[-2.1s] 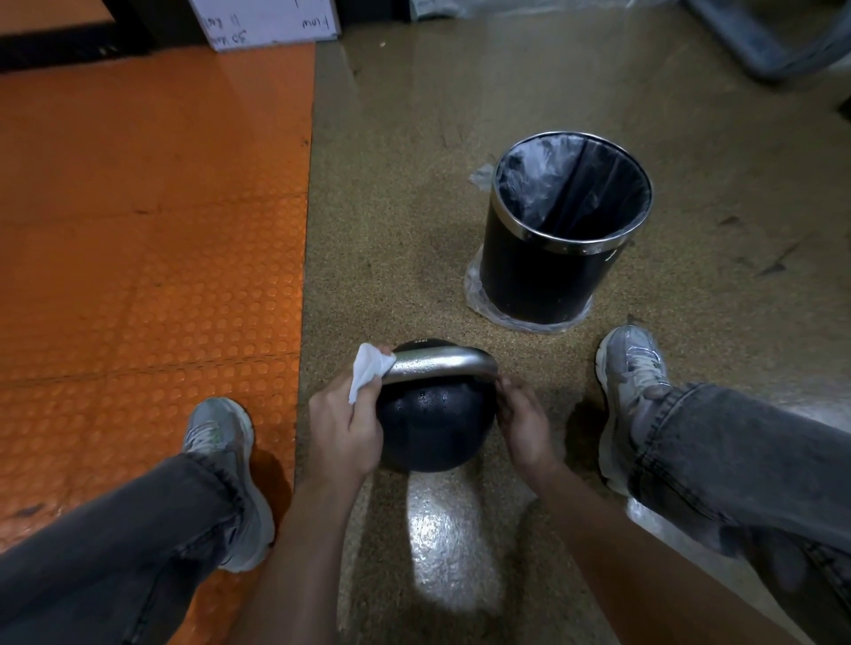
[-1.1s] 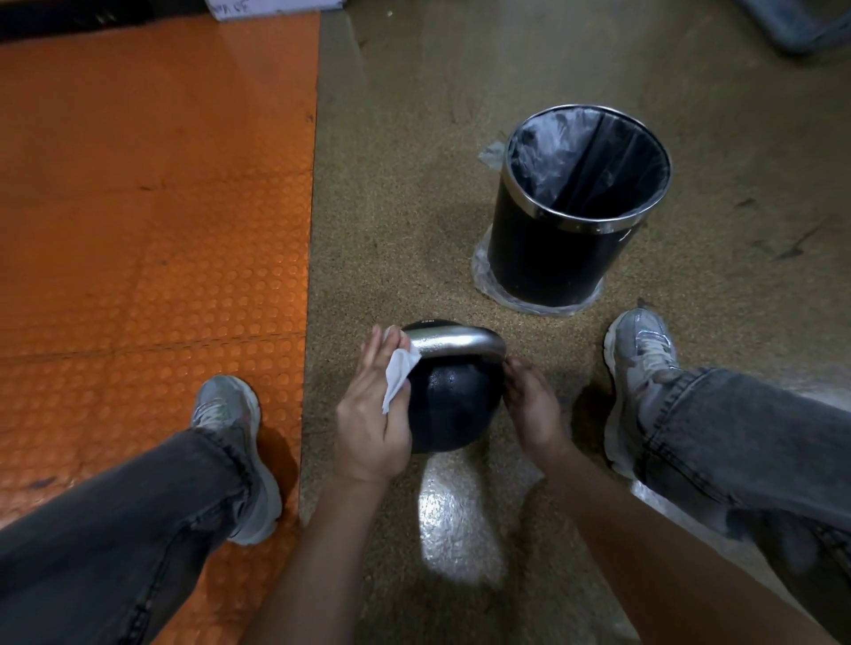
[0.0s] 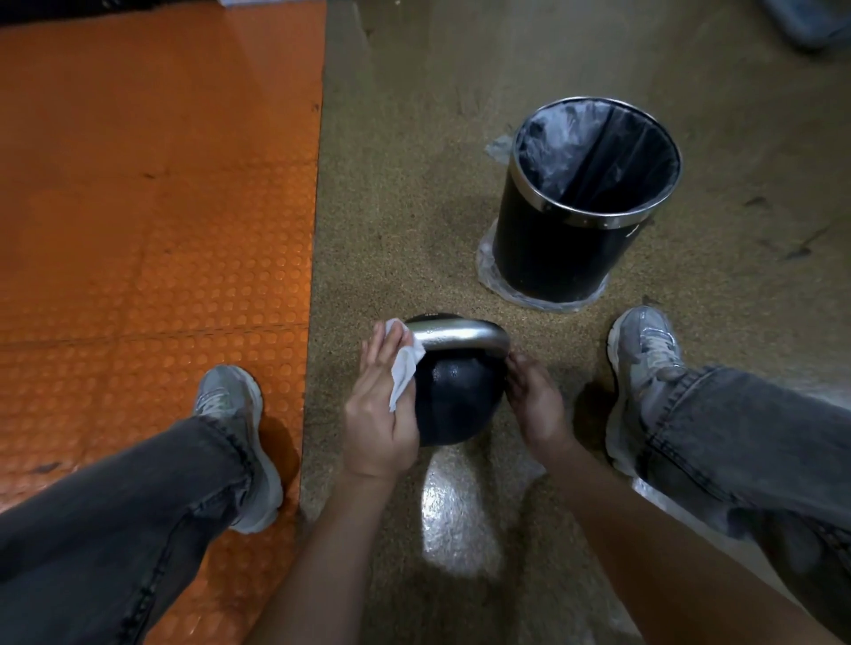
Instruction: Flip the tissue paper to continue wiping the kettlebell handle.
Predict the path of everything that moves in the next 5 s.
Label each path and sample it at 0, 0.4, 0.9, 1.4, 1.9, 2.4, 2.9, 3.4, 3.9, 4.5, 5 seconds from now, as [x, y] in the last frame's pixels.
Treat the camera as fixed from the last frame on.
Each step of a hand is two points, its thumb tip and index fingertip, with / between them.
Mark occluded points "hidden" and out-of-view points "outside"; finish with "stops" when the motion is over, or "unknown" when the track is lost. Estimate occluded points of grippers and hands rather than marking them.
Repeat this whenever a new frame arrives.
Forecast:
left hand: [403, 376]/[401, 335] [387, 373]/[397, 338] [389, 395]/[406, 358] [398, 379]/[412, 352] [402, 374]/[406, 356] [408, 351]/[396, 350] [398, 349]/[397, 348] [399, 374]/[411, 363] [398, 364]/[404, 343] [395, 368]/[403, 352] [392, 367]/[401, 349]

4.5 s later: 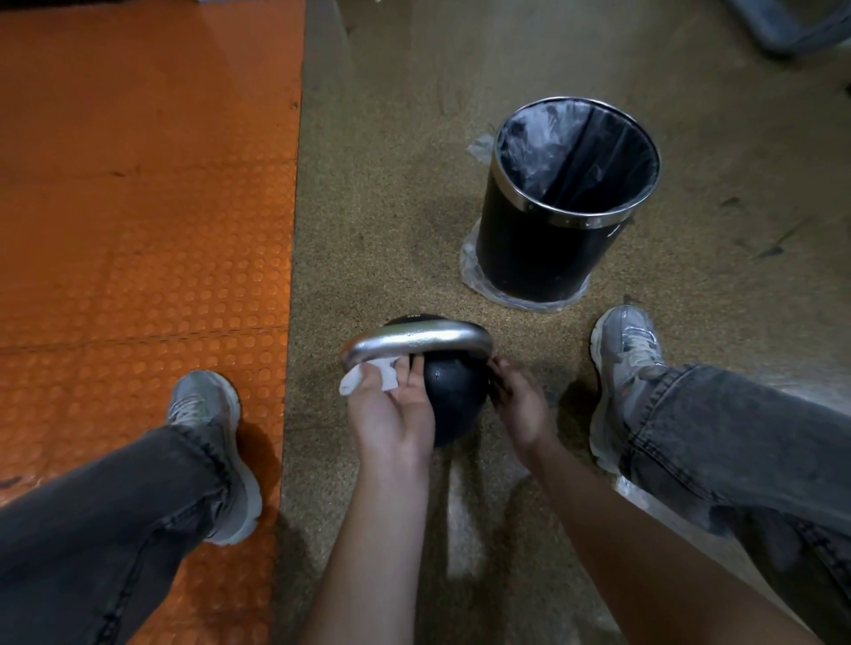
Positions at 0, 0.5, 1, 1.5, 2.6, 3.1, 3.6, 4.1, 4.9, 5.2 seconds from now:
white tissue paper: [374, 374] [375, 376] [385, 377] [371, 372] [412, 308] [396, 307] [431, 307] [416, 311] [422, 323] [425, 330]
left hand: [376, 371]/[384, 354] [373, 370]/[382, 351] [377, 377]/[386, 354] [366, 369]/[378, 347] [399, 307]/[379, 334] [398, 304]/[382, 331] [419, 303]/[404, 335] [409, 306]/[417, 342] [414, 320]/[423, 335] [410, 324]/[425, 324]
right hand: [500, 364]/[487, 358] [502, 364]/[490, 357] [499, 366]/[487, 359] [496, 366]/[484, 361] [498, 361]/[473, 362] [496, 363]/[473, 363] [491, 364]/[470, 364] [491, 368]/[474, 361] [483, 373]/[472, 358] [482, 376]/[476, 359]

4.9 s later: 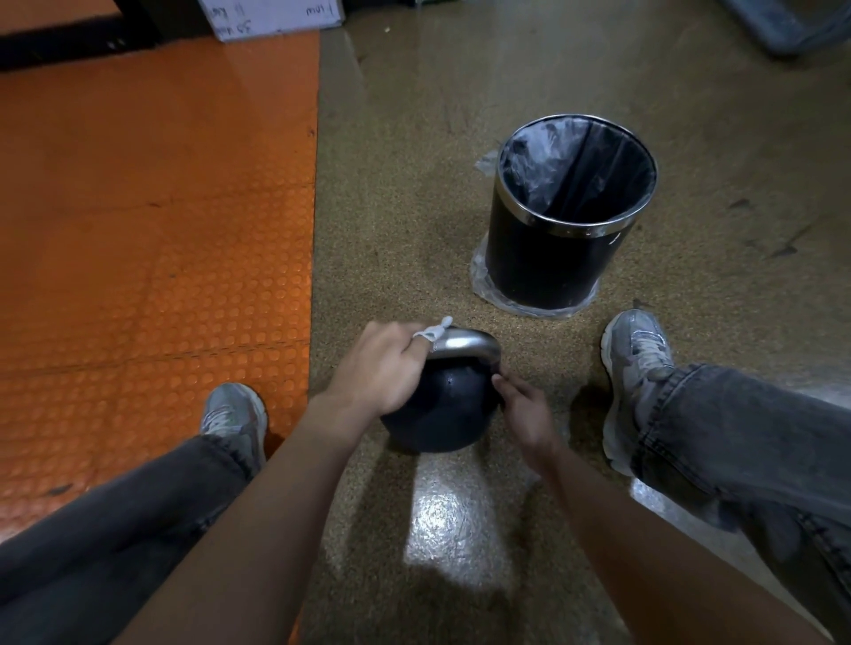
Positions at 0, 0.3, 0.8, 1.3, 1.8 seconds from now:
white tissue paper: [432, 331] [435, 337] [441, 347] [437, 363] [458, 372]
left hand: [424, 329]/[434, 343] [420, 332]/[435, 332] [431, 351]/[437, 318] [430, 382]/[433, 324] [437, 397]/[446, 337]

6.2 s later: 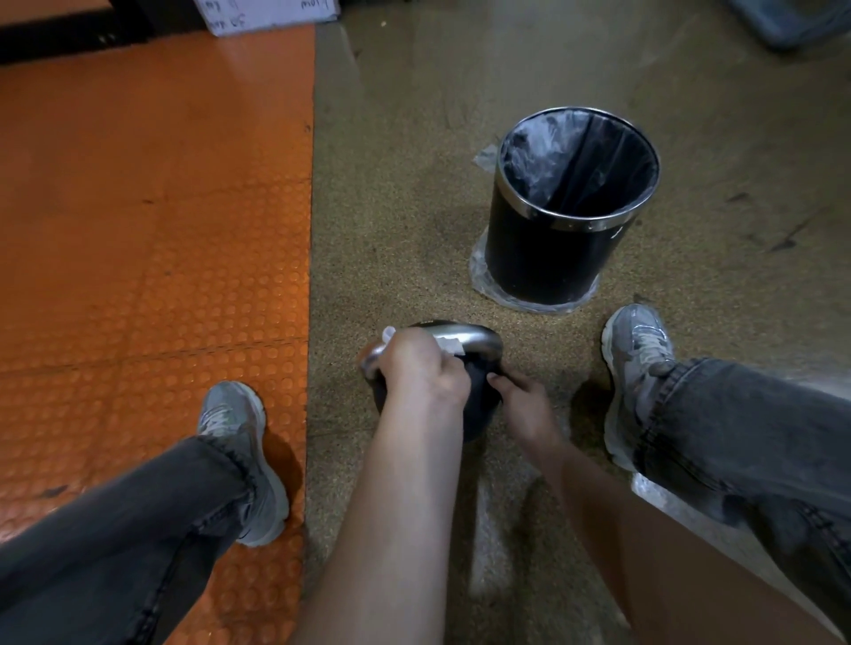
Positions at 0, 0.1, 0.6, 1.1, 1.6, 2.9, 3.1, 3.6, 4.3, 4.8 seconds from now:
white tissue paper: [425, 343] [417, 347] [418, 365] [432, 374] [422, 370] [425, 375] [415, 367] [416, 375] [416, 375] [405, 347]
left hand: [414, 336]/[421, 345] [418, 345]/[422, 350] [431, 361]/[419, 343] [441, 375]/[437, 350] [431, 374]/[425, 354] [434, 382]/[424, 357] [430, 374]/[421, 352] [429, 380]/[421, 357] [424, 386]/[418, 355] [396, 348]/[411, 326]
right hand: [495, 378]/[487, 363] [493, 378]/[486, 362] [492, 381]/[485, 360] [495, 384]/[484, 361] [494, 382]/[483, 361] [494, 382]/[480, 367] [492, 382]/[480, 366] [495, 380]/[484, 361] [495, 382]/[485, 363] [519, 357]/[507, 360]

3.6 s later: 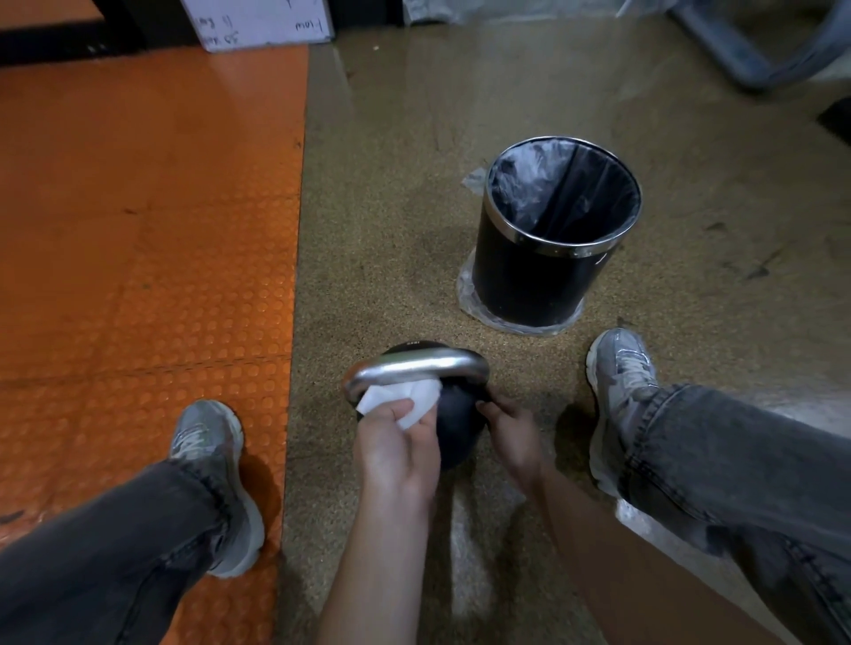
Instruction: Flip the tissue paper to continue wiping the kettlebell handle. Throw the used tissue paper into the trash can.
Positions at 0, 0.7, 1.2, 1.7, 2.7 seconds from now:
white tissue paper: [402, 399] [401, 399] [390, 372] [435, 255] [612, 65]
left hand: [414, 405]/[407, 380] [409, 411]/[404, 378] [382, 373]/[398, 350] [421, 184]/[457, 223] [577, 36]/[569, 31]
right hand: [481, 403]/[471, 384] [481, 405]/[472, 386] [505, 381]/[493, 384] [471, 213]/[461, 222] [663, 73]/[676, 69]

